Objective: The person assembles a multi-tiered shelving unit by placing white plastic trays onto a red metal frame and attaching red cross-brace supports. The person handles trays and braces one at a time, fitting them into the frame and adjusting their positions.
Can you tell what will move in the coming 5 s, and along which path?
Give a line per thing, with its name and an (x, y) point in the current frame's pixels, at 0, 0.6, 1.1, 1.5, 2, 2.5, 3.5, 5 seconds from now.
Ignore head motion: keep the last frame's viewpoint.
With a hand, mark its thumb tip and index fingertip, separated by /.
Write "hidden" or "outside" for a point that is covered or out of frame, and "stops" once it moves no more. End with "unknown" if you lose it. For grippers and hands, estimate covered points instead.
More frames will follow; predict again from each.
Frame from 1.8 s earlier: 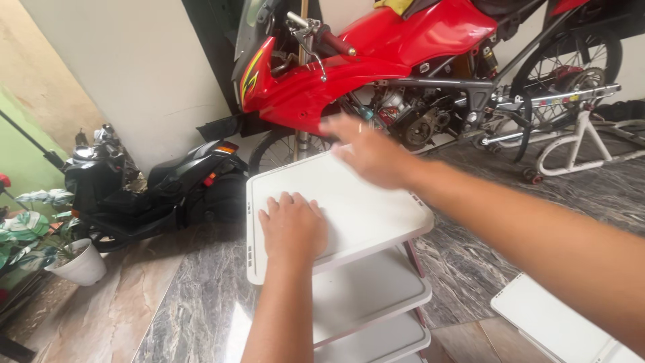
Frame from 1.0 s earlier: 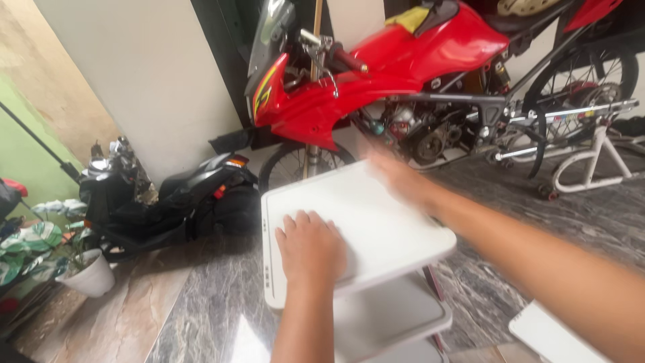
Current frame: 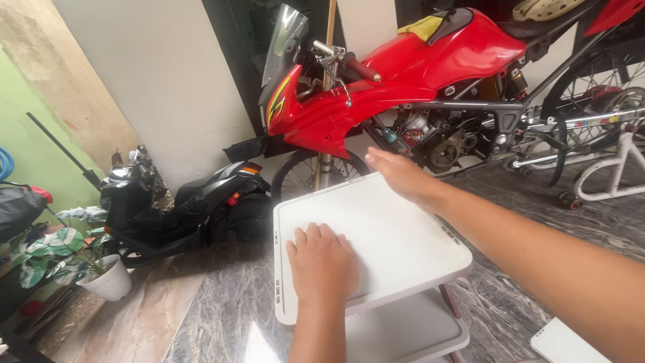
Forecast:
left hand: (341, 239)/(325, 238) (301, 251)/(280, 246) (298, 252)/(286, 255) (314, 252)/(294, 247) (352, 281)/(337, 240) (349, 276)/(341, 230) (364, 347)/(345, 320) (398, 357)/(381, 318)
right hand: (370, 165)/(373, 151) (416, 209)/(422, 195) (422, 208)/(423, 212) (420, 213)/(420, 208) (418, 223)/(414, 211) (422, 216)/(419, 197) (387, 293)/(393, 262) (426, 359)/(408, 341)

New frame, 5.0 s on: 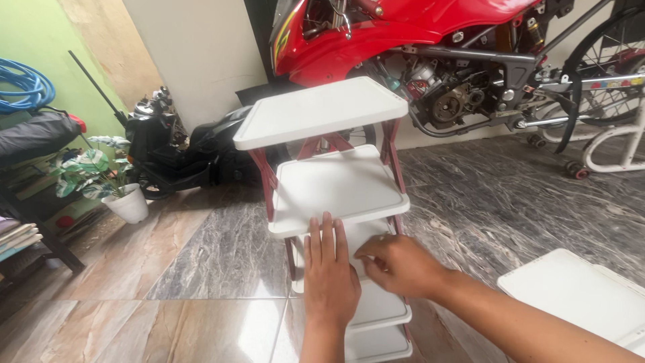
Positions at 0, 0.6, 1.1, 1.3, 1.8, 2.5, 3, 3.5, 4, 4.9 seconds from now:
left hand: (345, 260)/(332, 222) (329, 288)/(313, 275) (322, 289)/(316, 283) (323, 291)/(316, 284) (316, 286)/(309, 281) (316, 283)/(308, 274) (344, 332)/(331, 294) outside/(348, 328) outside/(314, 333) (325, 351)/(313, 328)
right hand: (370, 264)/(357, 248) (370, 273)/(380, 248) (343, 243)/(360, 225) (330, 232)/(335, 217) (309, 278)/(302, 259) (365, 281)/(362, 273) (393, 337)/(384, 333) (419, 339)/(410, 311) (380, 323)/(382, 294) (432, 342)/(411, 309)

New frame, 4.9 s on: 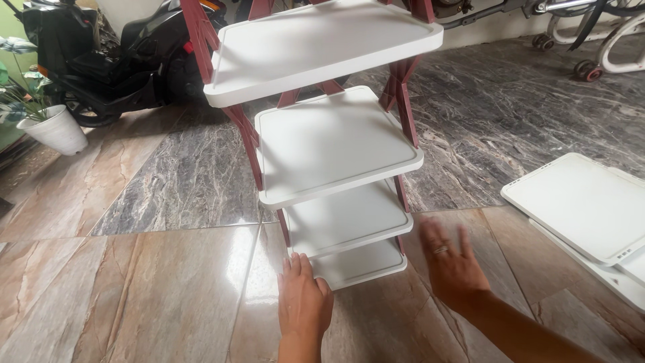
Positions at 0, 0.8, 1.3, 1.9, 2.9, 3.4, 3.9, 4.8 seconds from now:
red X-shaped cross brace: hidden outside outside outside outside outside outside (561, 314)
red X-shaped cross brace: hidden hidden hidden hidden hidden outside outside (588, 331)
left hand: (314, 279)/(299, 256) (394, 294)/(375, 254) (483, 293)/(473, 296) (507, 325)/(501, 311) outside/(504, 337) outside/(496, 342) outside/(493, 338) (464, 320)/(461, 316)
right hand: (435, 261)/(412, 229) (485, 266)/(464, 237) (568, 283)/(570, 276) outside outside outside (607, 333)/(636, 269) (546, 303)/(567, 251)

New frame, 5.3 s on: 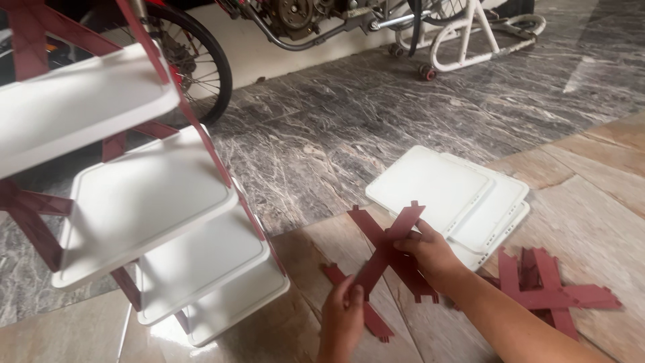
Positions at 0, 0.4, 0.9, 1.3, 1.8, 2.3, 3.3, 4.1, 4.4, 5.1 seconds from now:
red X-shaped cross brace: (390, 249) (374, 221) (365, 147) (386, 87) outside hidden hidden hidden hidden hidden
left hand: (357, 287)/(350, 281) (355, 270)/(344, 248) (347, 217)/(335, 200) (346, 185)/(333, 173) (336, 123)/(320, 111) (305, 23)/(285, 14) outside outside outside outside
right hand: (399, 244)/(399, 221) (382, 228)/(379, 225) (371, 170)/(367, 176) (378, 133)/(372, 141) (376, 55)/(370, 70) outside outside outside outside outside

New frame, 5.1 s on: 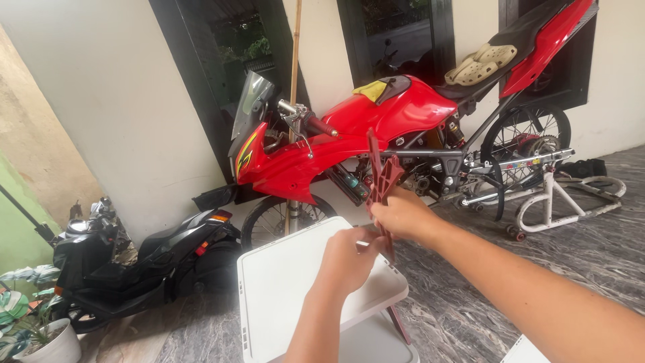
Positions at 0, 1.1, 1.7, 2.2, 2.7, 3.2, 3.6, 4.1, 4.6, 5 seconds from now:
red X-shaped cross brace: (381, 194) (377, 205) (372, 205) (372, 206) stops
left hand: (377, 246)/(375, 239) (369, 275)/(354, 253) (370, 276)/(356, 254) (371, 276)/(356, 253) (364, 275)/(348, 252) (348, 243)/(358, 224) (344, 246)/(360, 223) (346, 243)/(358, 229) (348, 243)/(359, 232) (352, 243)/(359, 220)
right hand: (376, 206)/(373, 206) (373, 213)/(384, 236) (370, 217)/(367, 218) (369, 216)/(364, 210) (366, 218)/(363, 217) (361, 217)/(353, 213) stops

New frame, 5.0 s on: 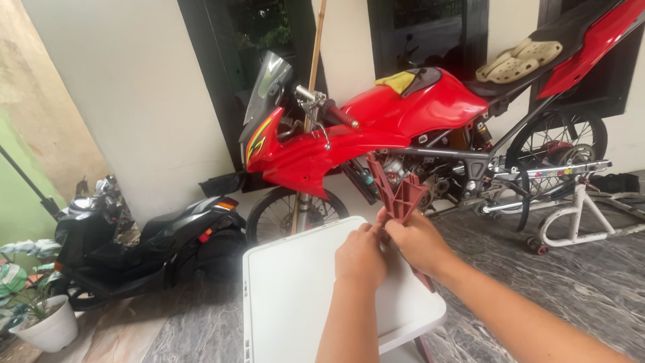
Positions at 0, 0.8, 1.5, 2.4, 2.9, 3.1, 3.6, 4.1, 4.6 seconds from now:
red X-shaped cross brace: (399, 215) (402, 204) (414, 186) hidden hidden hidden hidden hidden hidden
left hand: (374, 250)/(383, 225) (394, 267)/(393, 252) (512, 351)/(521, 296) outside outside outside outside outside outside
right hand: (390, 222)/(382, 222) (417, 271)/(415, 251) (511, 295)/(483, 296) outside outside outside outside outside outside

